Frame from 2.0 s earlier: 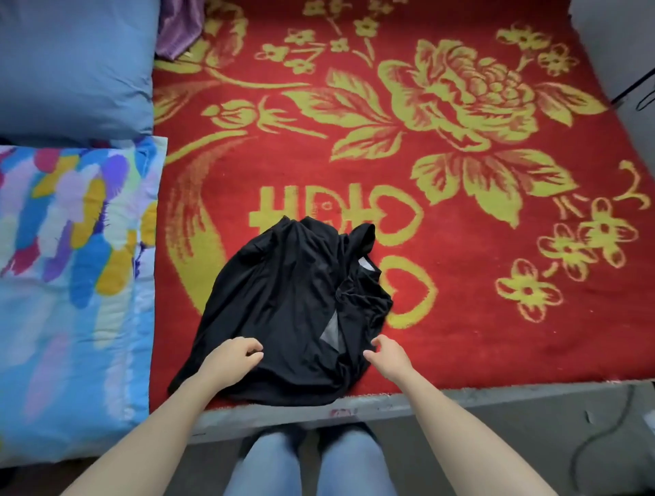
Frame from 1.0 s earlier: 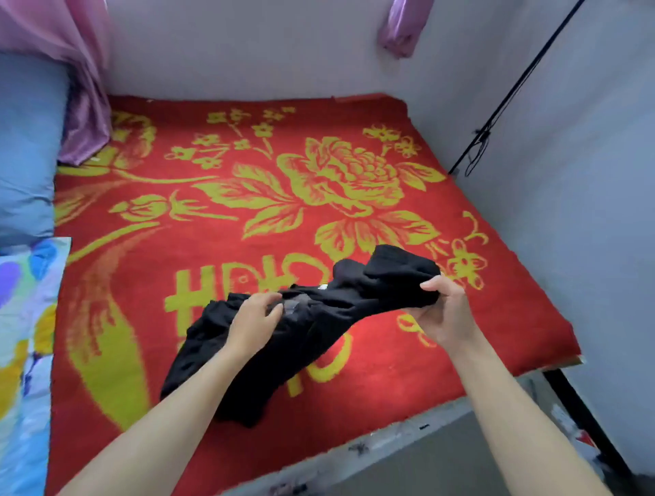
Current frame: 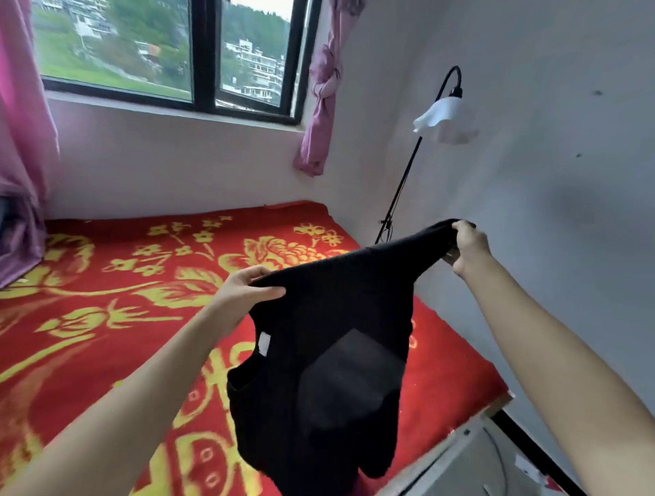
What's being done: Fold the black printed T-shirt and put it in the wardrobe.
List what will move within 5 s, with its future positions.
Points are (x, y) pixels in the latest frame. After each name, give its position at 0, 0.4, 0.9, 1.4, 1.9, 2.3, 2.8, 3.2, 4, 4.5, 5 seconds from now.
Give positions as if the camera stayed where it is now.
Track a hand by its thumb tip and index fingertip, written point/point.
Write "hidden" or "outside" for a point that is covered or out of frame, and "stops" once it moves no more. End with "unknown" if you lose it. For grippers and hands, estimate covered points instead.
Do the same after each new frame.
black printed T-shirt: (327, 363) (216, 399) (235, 341) (210, 340) (209, 399) outside outside outside (208, 441) (204, 446) (207, 451)
left hand: (288, 294)/(282, 285) (254, 312)/(267, 300) (211, 361)/(206, 361) (110, 303)/(115, 302) (18, 341)/(16, 342) outside outside (52, 448)/(56, 443) (124, 387)/(92, 379) outside outside
right hand: (449, 229)/(449, 229) (263, 328)/(245, 317) (217, 203)/(213, 208) (337, 223)/(336, 224) (342, 299)/(360, 298) (425, 321)/(451, 331) (363, 350)/(367, 353) (295, 360)/(305, 372) (251, 341)/(260, 323) outside outside

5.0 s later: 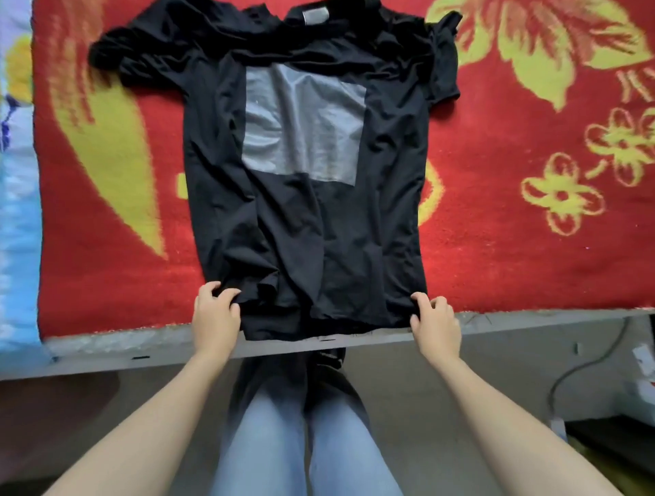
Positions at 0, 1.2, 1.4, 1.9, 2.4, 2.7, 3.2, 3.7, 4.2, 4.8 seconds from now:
black printed T-shirt: (305, 169) (301, 173) (304, 173) (301, 186) (298, 187) (298, 187) (298, 187) (315, 150) (329, 150) (345, 108)
left hand: (229, 304)/(232, 289) (176, 338)/(179, 314) (168, 329)/(172, 319) (90, 416)/(131, 360) (166, 348)/(146, 345) (213, 247)/(204, 248) (324, 127)/(313, 99) (365, 77)/(358, 47) (377, 26)/outside (378, 101)/(380, 74)
right hand: (416, 313)/(417, 294) (430, 344)/(429, 314) (443, 318)/(435, 303) (469, 390)/(463, 370) (409, 300)/(413, 294) (431, 218)/(435, 208) (428, 91)/(451, 91) (498, 90)/(514, 83) (505, 103)/(542, 108) (470, 52)/(477, 65)

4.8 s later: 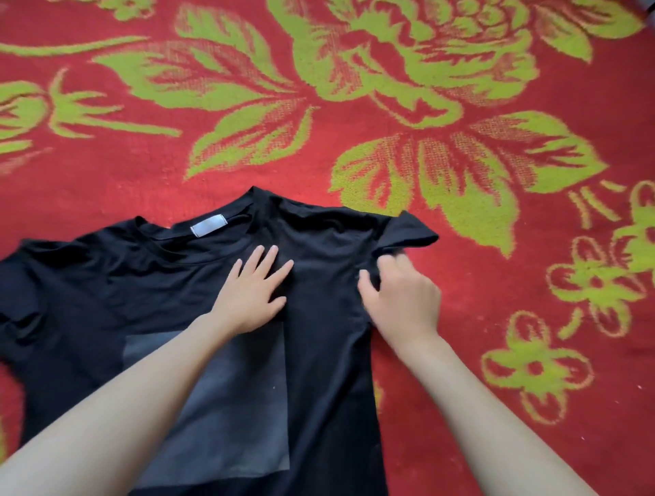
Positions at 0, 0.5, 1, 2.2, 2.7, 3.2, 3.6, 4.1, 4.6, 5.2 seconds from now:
black printed T-shirt: (220, 363) (212, 376) (200, 388) (200, 388) (190, 394) (179, 379) (183, 375) (199, 363) (182, 372) (204, 357)
left hand: (288, 288)/(288, 251) (229, 293)/(228, 272) (137, 318)/(118, 302) (104, 385)/(91, 336) (52, 400)/(65, 367) (24, 404)/(58, 368) (44, 273)/(25, 258) (81, 262)/(68, 251) (81, 242)/(78, 258) (83, 236)/(74, 233)
right hand: (367, 267)/(379, 284) (308, 373)/(321, 350) (275, 391)/(293, 363) (212, 383)/(238, 334) (152, 357)/(159, 340) (171, 271)/(175, 260) (160, 280)/(161, 291) (142, 338)/(192, 299) (200, 344)/(214, 308) (289, 205)/(296, 202)

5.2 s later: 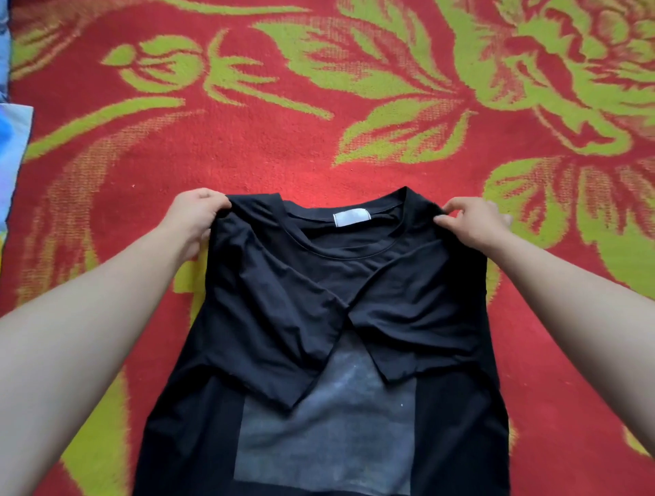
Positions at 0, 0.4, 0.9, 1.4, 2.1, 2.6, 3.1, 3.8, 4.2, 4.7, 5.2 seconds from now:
black printed T-shirt: (336, 358) (332, 356) (332, 392) (326, 479) (326, 465) outside outside (332, 437) (332, 493) (323, 476) (329, 475)
left hand: (228, 208)/(228, 203) (248, 202)/(244, 200) (209, 211)/(219, 211) (195, 480)/(196, 474) (195, 317)/(191, 316) (142, 469)/(160, 447) (196, 478)/(187, 448) (152, 342)/(156, 330) outside outside/(228, 465) (136, 488)/(122, 461)
right hand: (434, 212)/(438, 210) (435, 220)/(442, 207) (504, 251)/(509, 253) (501, 469)/(499, 453) (488, 326)/(500, 327) (533, 467)/(538, 458) (473, 476)/(486, 461) (512, 357)/(511, 349) outside outside (528, 492)/(546, 468)

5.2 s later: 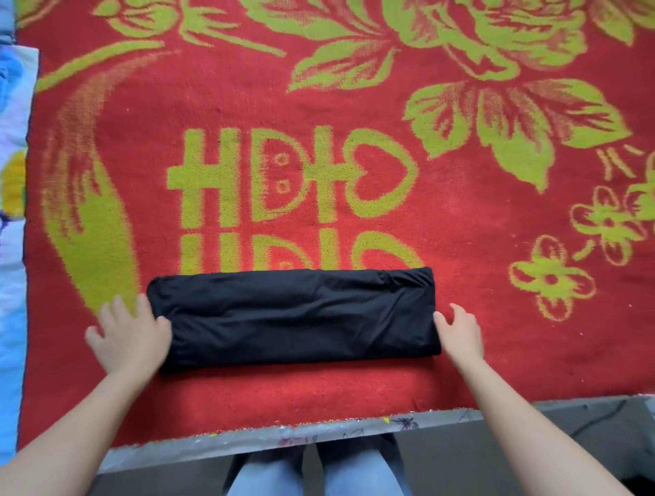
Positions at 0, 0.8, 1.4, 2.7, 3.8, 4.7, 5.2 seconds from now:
black printed T-shirt: (295, 317) (224, 300) (227, 308) hidden outside outside outside
left hand: (150, 318)/(137, 307) (270, 415)/(274, 391) (191, 378)/(198, 319) unknown
right hand: (437, 314)/(454, 304) (171, 320)/(191, 304) (284, 389)/(259, 332) unknown

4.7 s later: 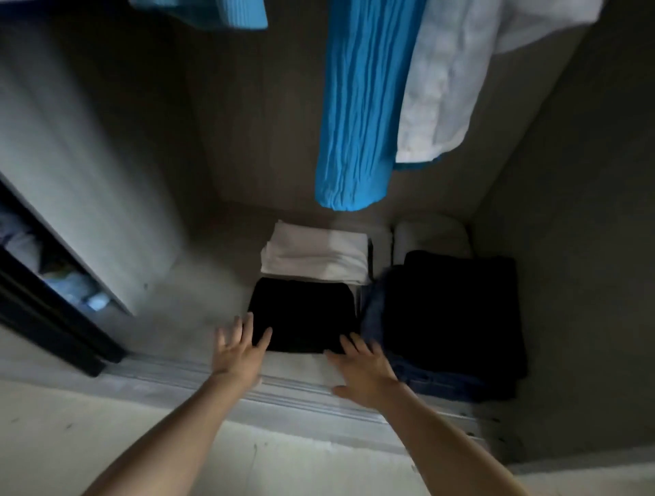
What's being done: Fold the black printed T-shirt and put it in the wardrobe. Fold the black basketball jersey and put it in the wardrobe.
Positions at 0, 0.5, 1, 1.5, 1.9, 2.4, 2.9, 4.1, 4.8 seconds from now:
left hand: (258, 366)/(269, 319) (249, 356)/(254, 321) unknown
right hand: (337, 384)/(325, 343) (332, 367)/(326, 345) outside unknown

